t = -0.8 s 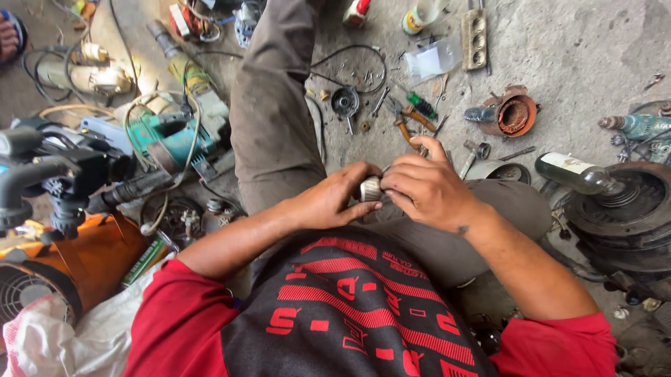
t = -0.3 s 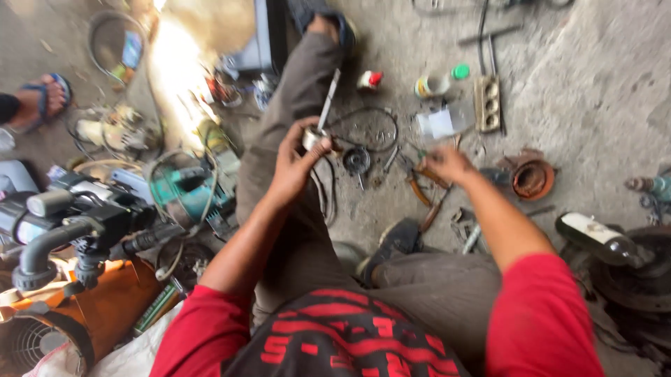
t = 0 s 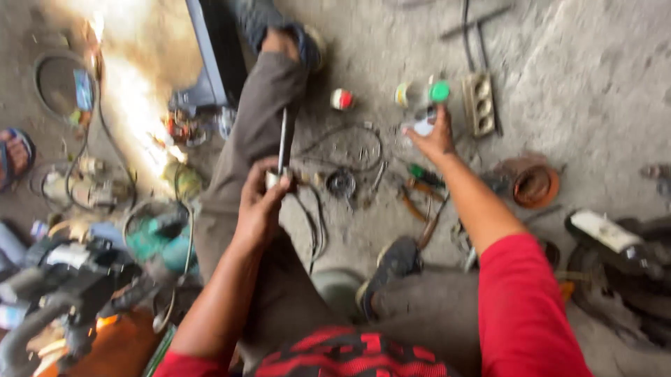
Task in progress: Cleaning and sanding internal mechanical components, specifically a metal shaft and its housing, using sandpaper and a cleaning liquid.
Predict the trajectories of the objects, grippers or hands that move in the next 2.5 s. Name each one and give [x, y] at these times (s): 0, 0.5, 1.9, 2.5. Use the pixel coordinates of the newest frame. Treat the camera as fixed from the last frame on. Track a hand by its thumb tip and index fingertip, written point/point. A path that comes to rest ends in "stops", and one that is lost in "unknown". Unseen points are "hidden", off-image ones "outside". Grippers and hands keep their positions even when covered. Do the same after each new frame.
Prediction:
metal rotor with shaft: [280, 174] [279, 175] [41, 310] [308, 21]
white plastic bottle with reddish cap: hidden hidden [553, 301] [414, 25]
left hand: [284, 173]/[282, 157] [272, 165]/[272, 167] [18, 324]/[53, 263] [302, 5]/outside
right hand: [408, 128]/[435, 100] [484, 181]/[487, 174] [535, 292]/[552, 297] [434, 59]/[439, 7]

